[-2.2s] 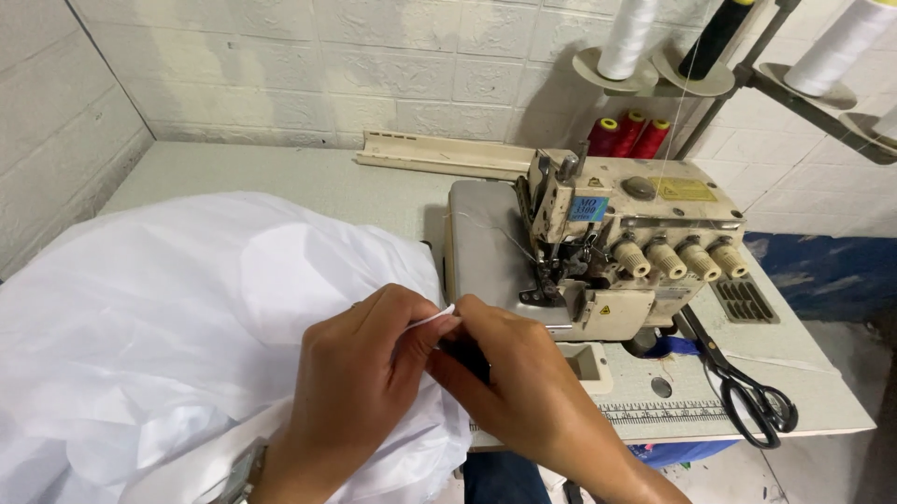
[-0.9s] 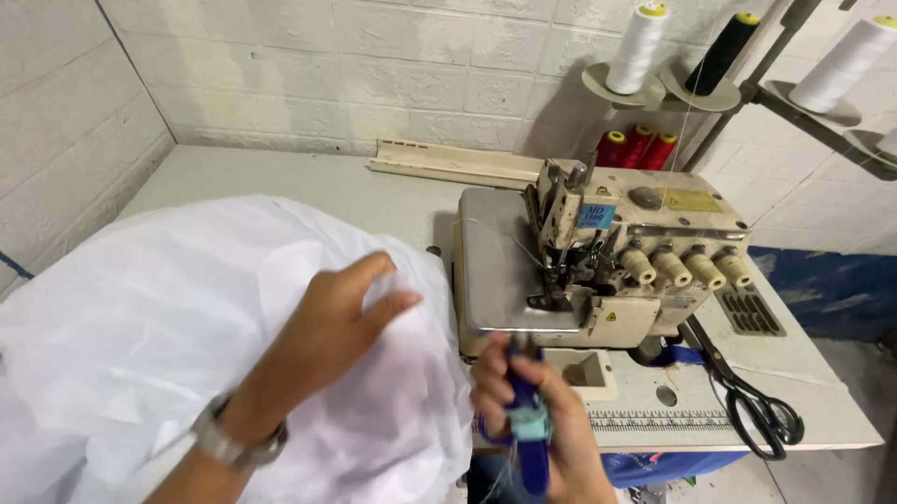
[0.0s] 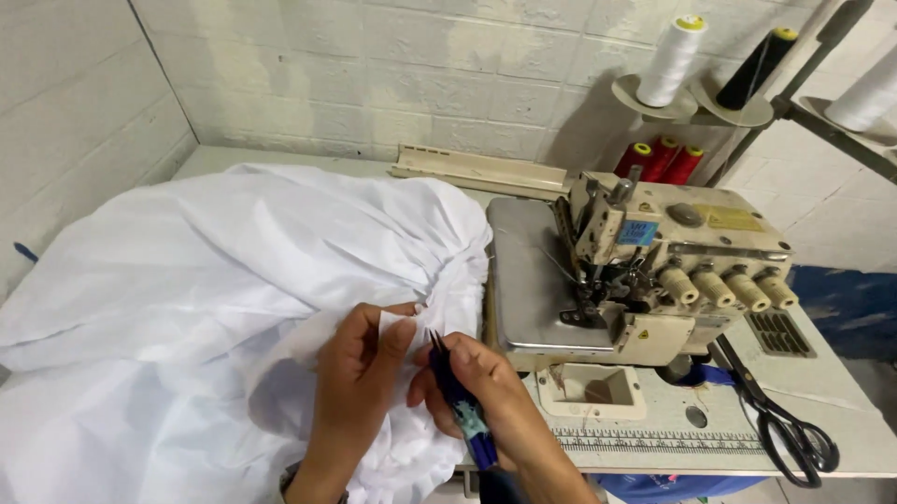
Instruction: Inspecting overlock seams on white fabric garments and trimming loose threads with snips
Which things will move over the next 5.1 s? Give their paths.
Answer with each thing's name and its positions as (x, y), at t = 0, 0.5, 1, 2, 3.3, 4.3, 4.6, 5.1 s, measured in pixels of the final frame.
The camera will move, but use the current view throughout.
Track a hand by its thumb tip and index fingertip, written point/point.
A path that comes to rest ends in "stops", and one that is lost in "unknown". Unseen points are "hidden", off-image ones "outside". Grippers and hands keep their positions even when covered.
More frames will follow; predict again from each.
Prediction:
white fabric garment: (245, 322) (247, 315) (261, 313) (263, 319) (254, 324) (250, 335) stops
left hand: (408, 322)/(408, 330) (411, 325)/(414, 325) (411, 326)/(413, 334) (412, 333)/(419, 330) (391, 338)/(399, 352) (403, 341)/(406, 354) (405, 341)/(407, 351) (394, 342)/(390, 360)
right hand: (453, 346)/(418, 363) (443, 339)/(417, 364) (440, 338)/(439, 372) (440, 341)/(440, 377) (440, 359)/(431, 389) (436, 346)/(420, 389) (434, 348)/(427, 396) (450, 346)/(432, 381)

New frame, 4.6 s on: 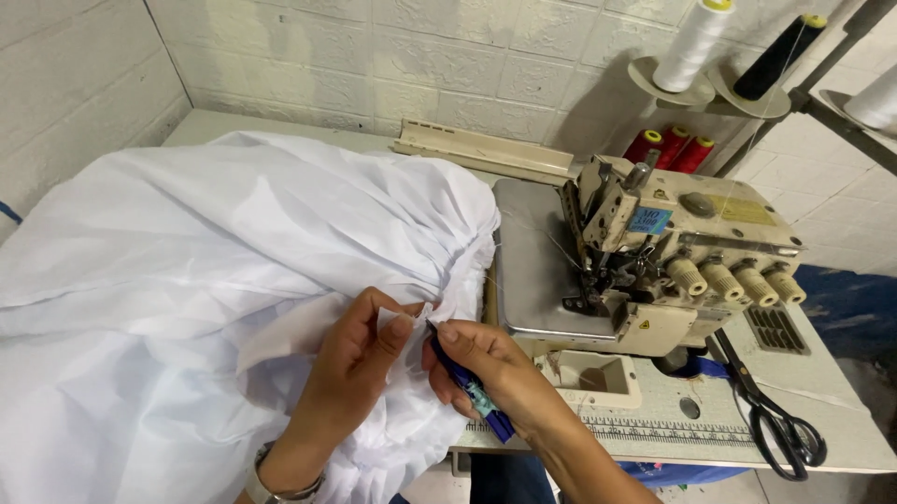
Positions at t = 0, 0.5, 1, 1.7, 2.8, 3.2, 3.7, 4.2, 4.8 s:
left hand: (408, 318)/(409, 329) (396, 319)/(390, 338) (398, 313)/(392, 336) (400, 313)/(394, 338) (405, 325)/(399, 342) (388, 316)/(384, 335) (401, 324)/(400, 343) (400, 326)/(394, 345) (391, 311)/(387, 337)

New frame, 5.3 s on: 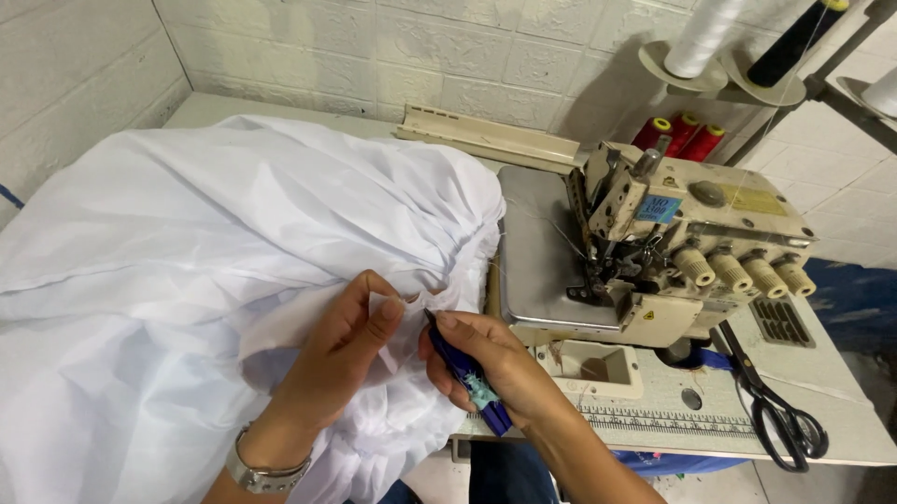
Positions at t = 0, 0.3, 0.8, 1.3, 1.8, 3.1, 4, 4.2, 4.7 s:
white fabric garment: (252, 291) (257, 289) (260, 287) (255, 291) (232, 306) (194, 302) (59, 388) (126, 361) (141, 331)
blue thread snips: (467, 374) (470, 371) (471, 367) (498, 302) (538, 385) hidden (734, 405) stops
left hand: (399, 302)/(398, 321) (405, 304)/(398, 325) (409, 307)/(402, 326) (395, 293)/(398, 301) (432, 397)/(435, 392) (305, 299)/(299, 329) (374, 195)/(312, 245) (390, 195)/(317, 232) (346, 200)/(345, 226)
right hand: (437, 318)/(426, 359) (437, 314)/(433, 359) (439, 313)/(434, 358) (451, 311)/(458, 248) (504, 374)/(513, 347) (701, 397)/(684, 388) (336, 371)/(435, 262) (427, 270)/(427, 248) (498, 216)/(487, 195)

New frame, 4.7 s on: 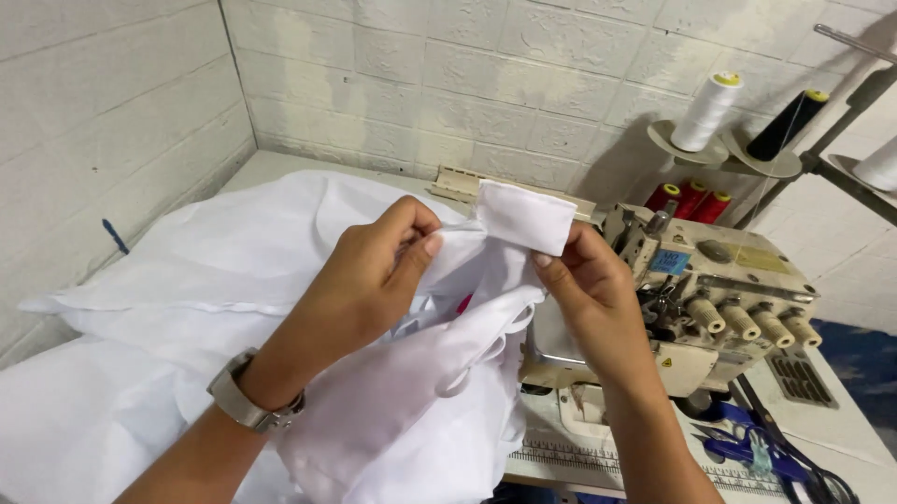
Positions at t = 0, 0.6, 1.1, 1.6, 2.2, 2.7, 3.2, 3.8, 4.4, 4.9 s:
white fabric garment: (280, 329) (303, 309) (315, 310) (320, 309) (322, 326) (321, 325) (322, 305) (337, 298) (320, 301) (311, 304)
left hand: (436, 239)/(431, 259) (471, 259)/(462, 233) (482, 262)/(479, 253) (471, 258)/(478, 259) (476, 278)/(463, 286) (464, 264)/(466, 262) (439, 279)/(462, 270) (457, 290)/(468, 291) (455, 300)/(453, 315) (444, 315)/(441, 309)
right hand: (542, 257)/(533, 241) (540, 260)/(533, 255) (544, 258)/(538, 257) (506, 268)/(495, 255) (511, 273)/(495, 249) (510, 285)/(510, 253) (529, 320)/(491, 295) (481, 292)/(479, 259) (477, 304)/(475, 276) (481, 299)/(478, 289)

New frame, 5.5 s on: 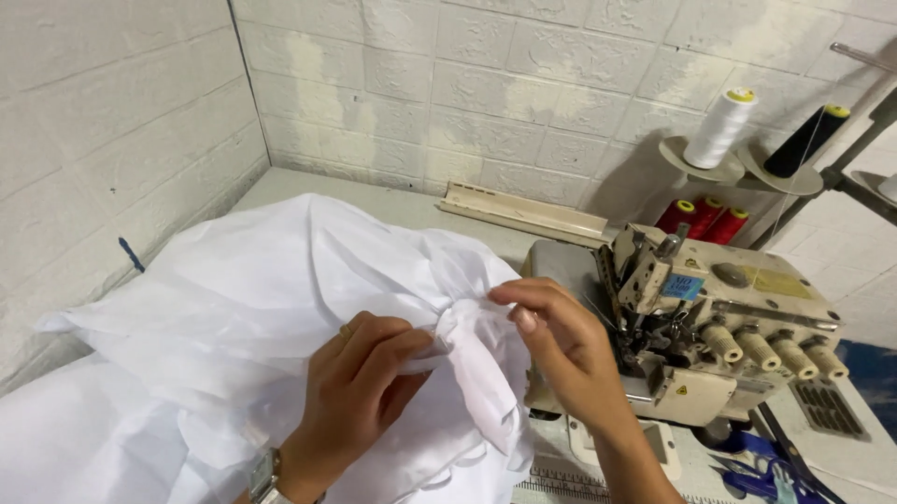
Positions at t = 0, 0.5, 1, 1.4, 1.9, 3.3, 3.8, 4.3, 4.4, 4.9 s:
white fabric garment: (287, 347) (299, 356) (295, 387) (241, 406) (271, 369) (335, 317) (311, 326) (295, 329) (293, 333) (284, 336)
left hand: (431, 357)/(426, 342) (401, 364)/(423, 346) (231, 413)/(244, 397) (462, 324)/(423, 251) (406, 319)/(381, 325) (452, 440)/(455, 432) (428, 439)/(436, 426) (396, 487)/(420, 439) (384, 460)/(406, 434) (379, 448)/(378, 460)
right hand: (520, 313)/(493, 297) (458, 360)/(435, 331) (463, 253)/(466, 246) (435, 325)/(441, 304) (449, 329)/(448, 290) (506, 467)/(483, 461) unknown

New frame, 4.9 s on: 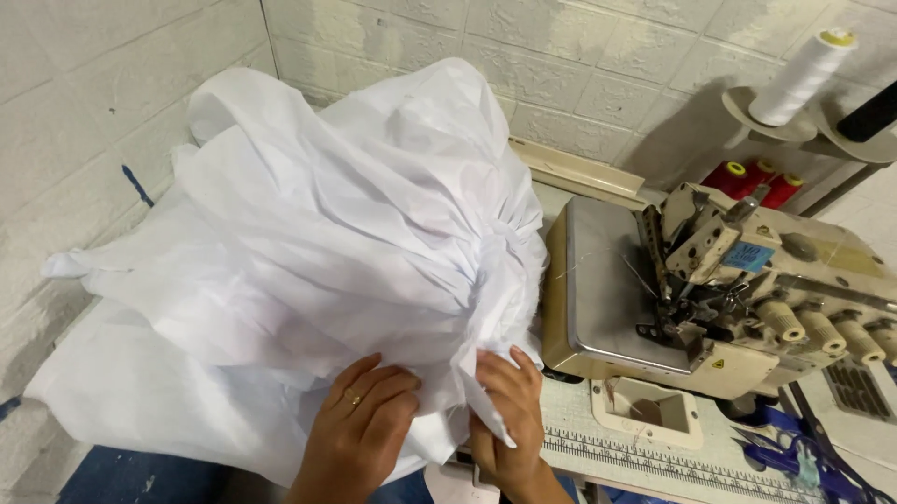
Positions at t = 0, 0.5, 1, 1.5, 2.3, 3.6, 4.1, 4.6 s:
white fabric garment: (308, 273) (324, 265) (332, 262) (332, 264) (321, 276) (302, 293) (305, 302) (380, 259)
left hand: (410, 397)/(409, 410) (406, 400)/(401, 380) (421, 373)/(412, 378) (396, 420)/(406, 420) (408, 408)/(403, 409) (267, 398)/(258, 398) (84, 386)/(73, 392) unknown
right hand: (478, 400)/(470, 402) (508, 396)/(490, 380) (509, 364)/(484, 380) (465, 426)/(470, 415) (472, 386)/(444, 374) (411, 290)/(389, 271) (328, 253)/(331, 244) (355, 232)/(349, 219)

